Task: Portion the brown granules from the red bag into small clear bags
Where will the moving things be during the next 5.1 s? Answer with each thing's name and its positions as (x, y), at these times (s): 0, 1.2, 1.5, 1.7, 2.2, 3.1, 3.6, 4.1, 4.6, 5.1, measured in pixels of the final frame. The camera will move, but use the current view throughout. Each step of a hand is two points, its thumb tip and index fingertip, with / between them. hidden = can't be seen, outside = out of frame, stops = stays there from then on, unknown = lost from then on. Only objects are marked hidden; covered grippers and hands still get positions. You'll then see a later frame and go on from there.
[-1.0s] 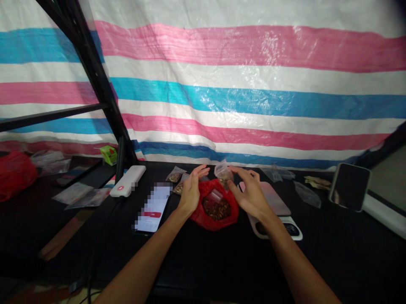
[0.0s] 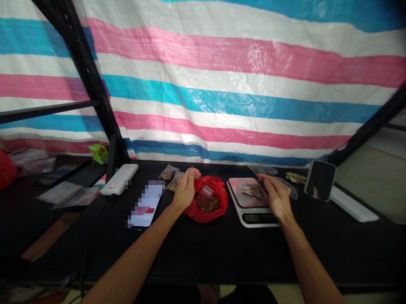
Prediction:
small clear zip bag: (252, 191) (252, 190) (240, 190) (225, 196) (225, 198) (247, 189) (249, 192) (249, 192) (249, 191) (217, 177)
left hand: (192, 171)/(200, 174) (189, 171)/(198, 175) (189, 170)/(198, 174) (189, 170)/(198, 174) (189, 170)/(197, 172) (187, 170)/(195, 172) (188, 170)/(196, 173) (189, 170)/(196, 174) (189, 170)/(197, 174) (206, 182)/(205, 176)
right hand: (266, 180)/(257, 177) (245, 191)/(246, 181) (237, 191)/(235, 180) (224, 202)/(218, 189) (224, 202)/(216, 188) (250, 182)/(249, 171) (264, 177)/(255, 176) (256, 180)/(252, 175) (243, 186)/(247, 174) (220, 175)/(221, 168)

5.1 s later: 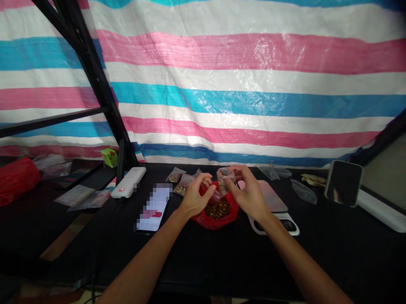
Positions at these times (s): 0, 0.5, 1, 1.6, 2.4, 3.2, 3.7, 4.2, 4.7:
small clear zip bag: (225, 180) (213, 183) (211, 181) (214, 186) (215, 186) (214, 186) (214, 187) (214, 181) (231, 167)
left hand: (213, 186)/(213, 179) (210, 184)/(216, 176) (209, 182)/(212, 180) (209, 178)/(211, 180) (212, 182)/(213, 183) (209, 181)/(210, 182) (210, 183)/(212, 185) (203, 179)/(206, 179) (196, 184)/(200, 180)
right hand: (228, 178)/(228, 171) (218, 183)/(218, 178) (220, 181)/(217, 181) (221, 177)/(222, 167) (221, 177)/(224, 169) (216, 182)/(218, 172) (215, 184)/(215, 174) (219, 178)/(222, 170) (233, 169)/(236, 168)

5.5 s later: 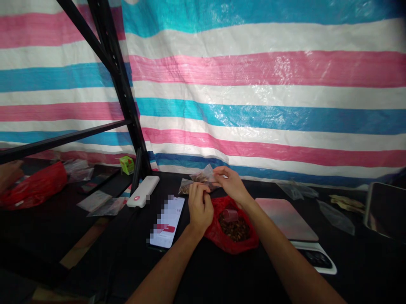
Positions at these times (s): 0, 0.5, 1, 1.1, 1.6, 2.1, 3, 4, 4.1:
small clear zip bag: (206, 176) (212, 183) stops
small clear zip bag: (289, 190) (289, 190) (287, 187) (282, 186) (218, 192) (210, 190) (199, 187) (213, 193) (212, 194)
small clear scoop cup: (231, 216) (231, 216) (231, 216) (231, 216) (235, 211) (238, 207) (246, 200) (239, 211) (238, 208)
red plastic bag of brown granules: (233, 226) (233, 226) (233, 226) (233, 226) (233, 226) (233, 226) (233, 204) (233, 208) (233, 208)
left hand: (204, 193)/(211, 195) (213, 197)/(219, 203) (213, 195)/(218, 201) (215, 195)/(219, 199) (220, 185)/(223, 187) unknown
right hand: (215, 175)/(214, 173) (284, 180)/(281, 176) (282, 187)/(281, 190) (279, 185)/(277, 188) (229, 210)/(218, 195) (236, 206)/(232, 198) (242, 200)/(238, 195) (240, 218)/(235, 207) (237, 215)/(235, 206)

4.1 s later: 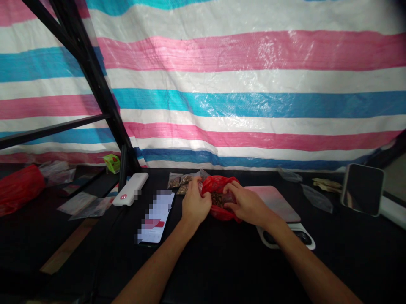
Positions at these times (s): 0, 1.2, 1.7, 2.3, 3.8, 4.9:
small clear zip bag: (199, 186) (200, 186) (203, 186) (209, 193) (205, 189) (202, 186)
small clear scoop cup: (228, 198) (222, 198) (222, 184) (215, 191) (224, 191) (218, 191)
left hand: (204, 194)/(204, 181) (206, 193)/(205, 182) (204, 186)/(205, 180) (217, 194)/(214, 187) (211, 193)/(206, 187) (215, 187)/(207, 187)
right hand: (227, 204)/(224, 196) (222, 200)/(216, 195) (223, 187)/(223, 182) (223, 194)/(208, 183) (230, 193)/(220, 186) (221, 195)/(218, 187)

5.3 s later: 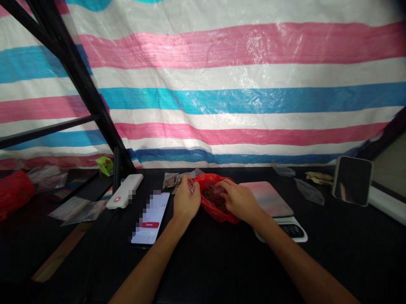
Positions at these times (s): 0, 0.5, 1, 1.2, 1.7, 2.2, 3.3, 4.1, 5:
small clear zip bag: (192, 187) (196, 196) (195, 190) (194, 188) (199, 189) (203, 193) (202, 193) hidden (195, 188)
small clear scoop cup: (218, 192) (215, 194) (214, 196) (214, 196) (211, 185) (207, 186) (219, 190) (224, 194) (218, 194)
right hand: (224, 195)/(216, 189) (220, 197)/(213, 189) (220, 201)/(211, 195) (218, 200)/(210, 194) (216, 190)/(209, 182) (219, 191)/(204, 184) (219, 195)/(219, 187) (225, 195)/(222, 195) (220, 197)/(217, 190)

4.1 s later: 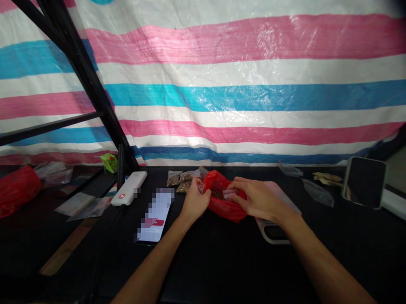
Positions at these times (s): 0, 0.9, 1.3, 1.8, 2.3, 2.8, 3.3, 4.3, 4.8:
small clear zip bag: hidden (200, 186) (197, 187) (199, 193) (205, 189) (208, 190) (202, 188) (210, 192) (209, 190)
small clear scoop cup: (229, 193) (223, 193) (219, 192) (221, 190) (217, 181) (214, 182) (221, 195) (218, 182) (215, 183)
right hand: (231, 194)/(227, 194) (225, 196)/(221, 189) (223, 199)/(222, 188) (222, 196)/(221, 187) (221, 188)/(219, 179) (223, 187)/(214, 179) (229, 200)/(219, 195) (224, 186)/(220, 178) (224, 187)/(212, 178)

